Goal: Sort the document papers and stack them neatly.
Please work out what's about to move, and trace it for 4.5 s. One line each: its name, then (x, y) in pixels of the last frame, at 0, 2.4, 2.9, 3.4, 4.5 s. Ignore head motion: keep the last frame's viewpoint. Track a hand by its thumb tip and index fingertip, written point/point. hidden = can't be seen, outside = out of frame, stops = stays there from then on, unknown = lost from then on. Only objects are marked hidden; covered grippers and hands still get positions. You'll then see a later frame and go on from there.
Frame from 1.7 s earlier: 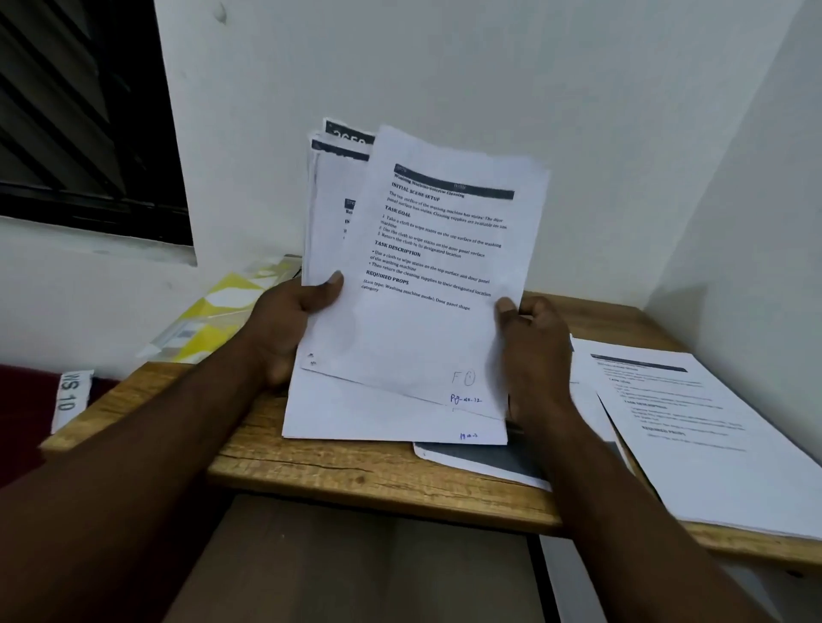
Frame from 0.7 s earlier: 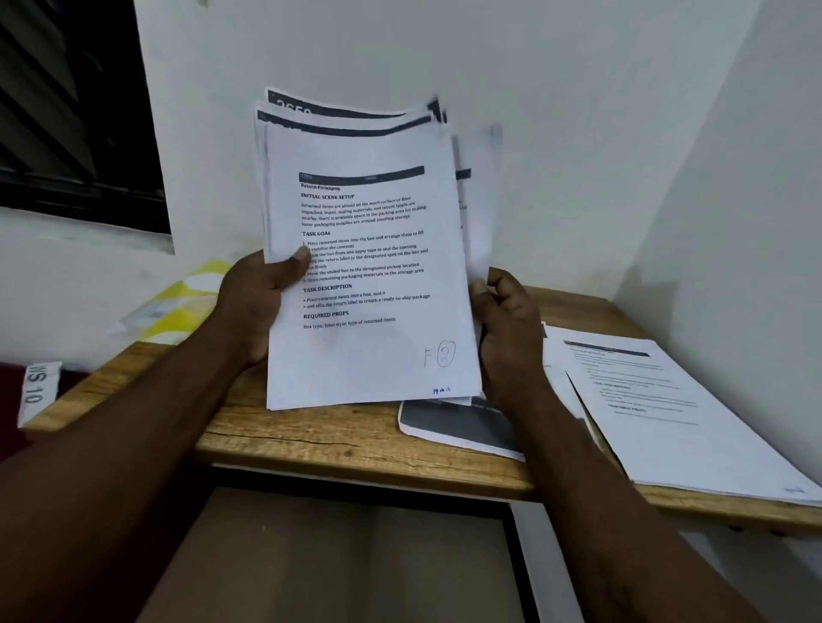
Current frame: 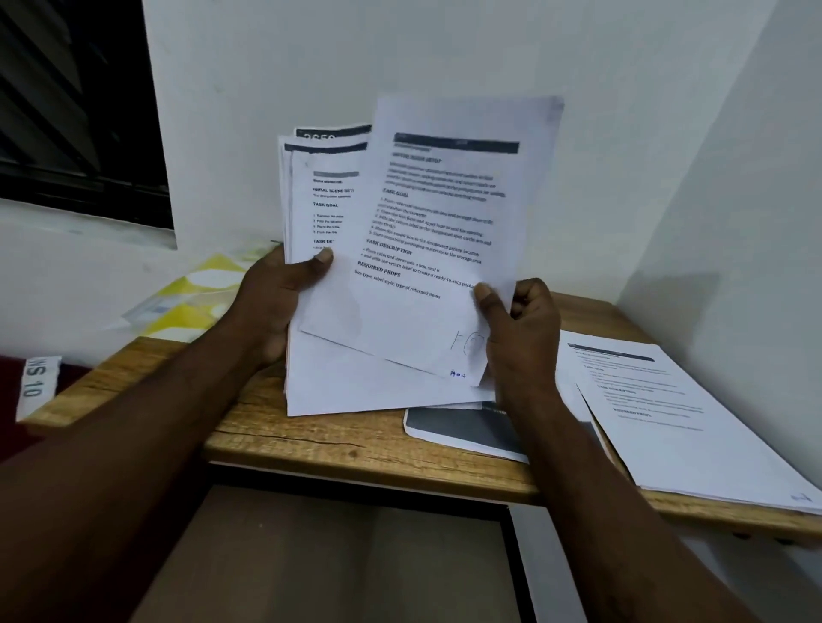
stack of printed papers: (360, 283) (381, 266) (382, 292) (392, 281) (380, 246)
printed sheet with circled number: hidden (384, 277) (382, 302) (393, 291) (601, 261)
right hand: (477, 285)/(494, 297) (459, 307)/(472, 283) (460, 313)/(473, 293) (457, 306)/(473, 289) (607, 321)/(617, 317)

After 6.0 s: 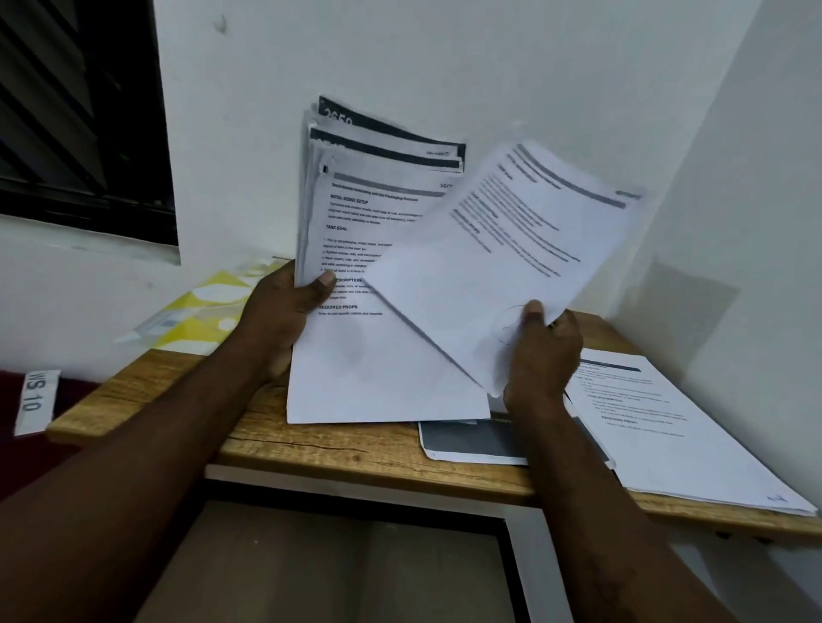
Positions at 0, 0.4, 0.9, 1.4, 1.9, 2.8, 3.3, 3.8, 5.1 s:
stack of printed papers: (379, 276) (383, 264) (390, 282) (392, 279) (394, 277) (402, 222) (379, 262) (372, 272) (337, 262)
printed sheet marked 4: (503, 257) (587, 283) (510, 249) hidden hidden hidden hidden hidden hidden
printed sheet marked 5: (379, 289) (384, 273) (392, 293) (392, 292) (394, 289) (402, 240) (379, 273) (372, 278) (340, 267)
left hand: (332, 276)/(337, 261) (323, 265)/(320, 243) (336, 278)/(339, 268) (338, 277)/(345, 266) (344, 284)/(352, 270) (339, 238)/(349, 217) (323, 287)/(319, 251) (303, 283)/(296, 243) (287, 298)/(292, 279)
right hand: (537, 301)/(530, 306) (581, 332)/(590, 324) (494, 287)/(476, 294) (452, 323)/(457, 297) (455, 322)/(456, 298) (459, 266)/(453, 241) (426, 307)/(426, 284) (420, 317)/(422, 289) (373, 314)/(384, 292)

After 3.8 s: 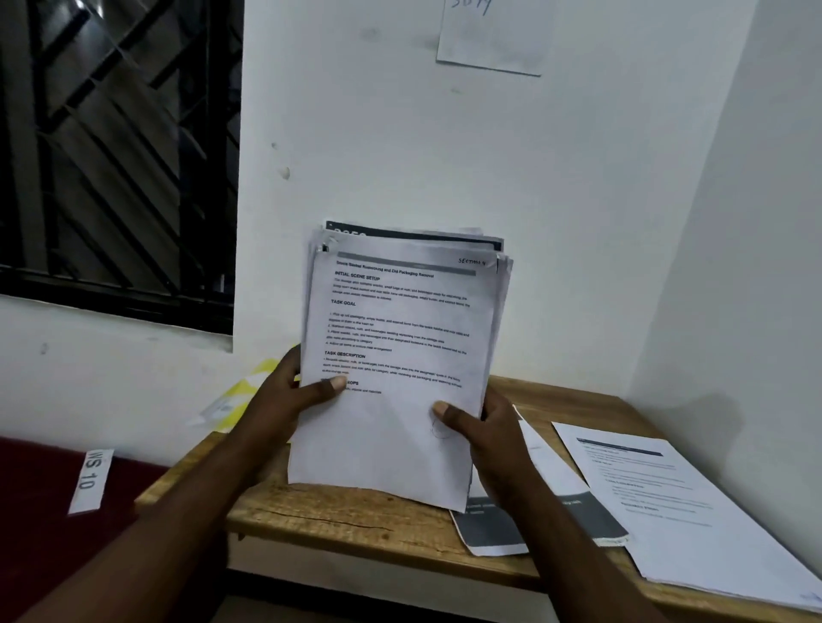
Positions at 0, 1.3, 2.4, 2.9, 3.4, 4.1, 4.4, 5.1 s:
stack of printed papers: (398, 367) (370, 360) (362, 371) (360, 373) (338, 376) (351, 363) (355, 364) (345, 349)
printed sheet marked 5: (398, 372) (373, 364) (365, 374) (368, 375) (400, 351) (541, 352) (470, 337) (444, 296)
printed sheet marked 6: hidden hidden hidden hidden (304, 360) (353, 367) (356, 366) (346, 352)
left hand: (343, 378)/(338, 344) (330, 391)/(333, 373) (322, 406)/(326, 387) (314, 394)/(323, 385) (299, 385)/(313, 381) (298, 386)/(311, 379) (300, 387)/(310, 381) (288, 381)/(301, 374)
right hand: (439, 406)/(441, 380) (399, 403)/(409, 384) (415, 401)/(429, 388) (424, 389)/(444, 389) (471, 374)/(463, 382) (552, 384)/(550, 377) (470, 375)/(457, 375) (441, 350)/(411, 363)

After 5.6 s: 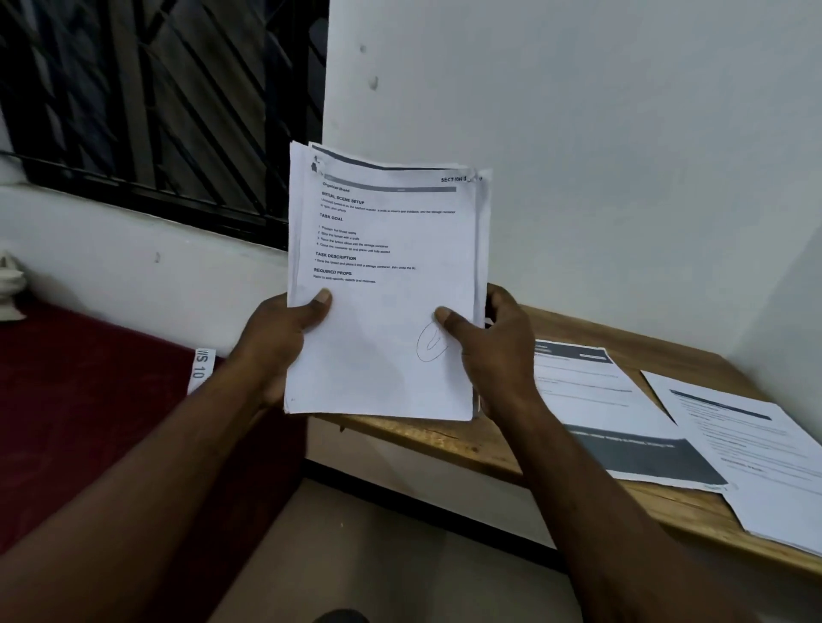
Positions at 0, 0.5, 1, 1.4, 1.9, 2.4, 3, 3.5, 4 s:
stack of printed papers: (388, 285) (340, 308) (321, 296) (284, 281) (203, 219) (261, 242) (290, 241) (329, 254) (367, 269)
printed sheet marked 6: (389, 289) (352, 285) (487, 312) (452, 348) (403, 376) (384, 386) (369, 403) (408, 455) (408, 455)
sheet headed 2946 Kitchen: hidden (295, 287) (327, 295) (290, 281) (210, 219) (267, 242) (296, 244) (334, 254) (370, 271)
left hand: (329, 291)/(335, 297) (299, 307)/(313, 319) (262, 310)/(275, 315) (225, 306)/(241, 302) (168, 259)/(177, 252) (222, 269)/(226, 264) (250, 268)/(258, 264) (279, 274)/(289, 274) (306, 280)/(318, 284)
right hand: (438, 302)/(457, 293) (461, 293)/(464, 320) (547, 315)/(555, 316) (515, 341)/(521, 335) (482, 355)/(493, 340) (458, 367)/(490, 342) (395, 391)/(413, 373) (486, 308)/(468, 318) (457, 308)/(446, 295)

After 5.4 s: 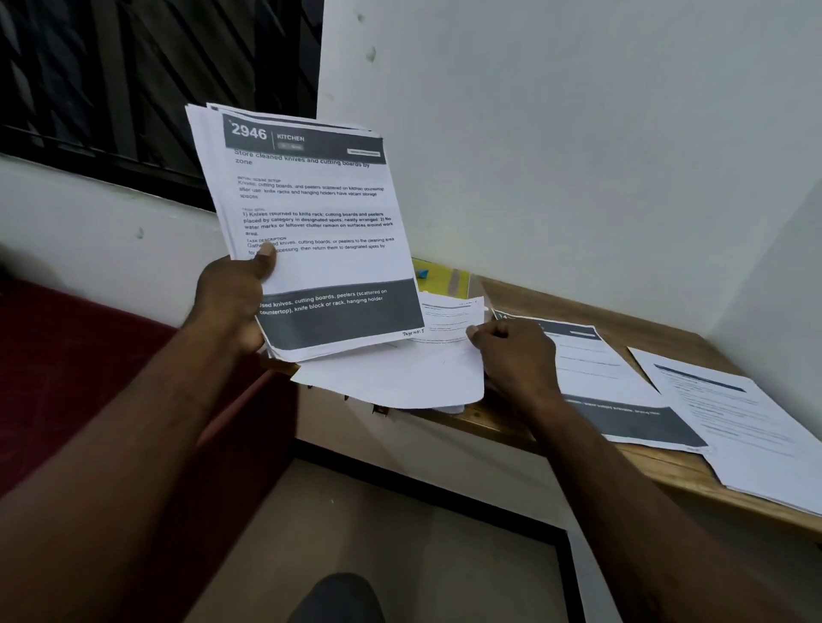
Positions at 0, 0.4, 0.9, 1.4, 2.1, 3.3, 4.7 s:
stack of printed papers: (319, 231) (329, 223) (335, 232) (356, 253) (357, 260) (397, 228) (487, 229)
printed sheet marked 5: (411, 357) (415, 348) (413, 362) (423, 374) (426, 381) (391, 380) (391, 380)
sheet headed 2946 Kitchen: (324, 234) (335, 225) (341, 233) (360, 254) (361, 261) (402, 228) (488, 230)
left hand: (279, 247)/(282, 251) (292, 238)/(294, 243) (300, 247)/(303, 250) (316, 257)/(320, 265) (316, 260)/(316, 269) (349, 239)/(358, 237) (443, 248)/(443, 243)
right hand: (472, 324)/(469, 337) (457, 339)/(464, 330) (450, 340)/(459, 348) (452, 337)/(459, 350) (453, 346)/(467, 354) (544, 236)/(501, 268) (522, 248)/(515, 250)

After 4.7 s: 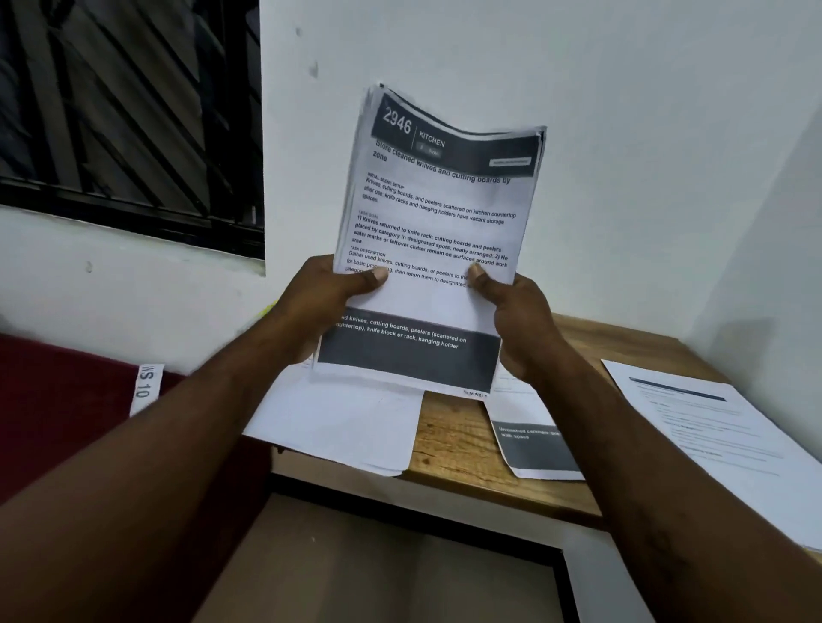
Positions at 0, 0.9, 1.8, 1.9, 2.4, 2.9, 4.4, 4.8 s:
stack of printed papers: (430, 251) (457, 269) (458, 275) (450, 279) (445, 275) (445, 266) (437, 257) (437, 270)
sheet headed 2946 Kitchen: (432, 251) (459, 269) (464, 273) (474, 270) (462, 259) (642, 240) (522, 221) hidden
printed sheet marked F3: hidden hidden hidden hidden hidden (445, 269) (435, 257) (464, 246)
left hand: (382, 274)/(385, 268) (410, 293)/(418, 285) (413, 295)/(422, 288) (414, 294)/(421, 288) (405, 288)/(411, 288) (399, 274)/(408, 274) (391, 265)/(392, 264) (397, 273)/(404, 271)
right hand: (470, 268)/(463, 271) (515, 286)/(496, 287) (510, 285)/(522, 309) (517, 284)/(520, 306) (506, 294)/(518, 288) (639, 301)/(643, 305) (491, 291)/(504, 279) (522, 282)/(522, 298)

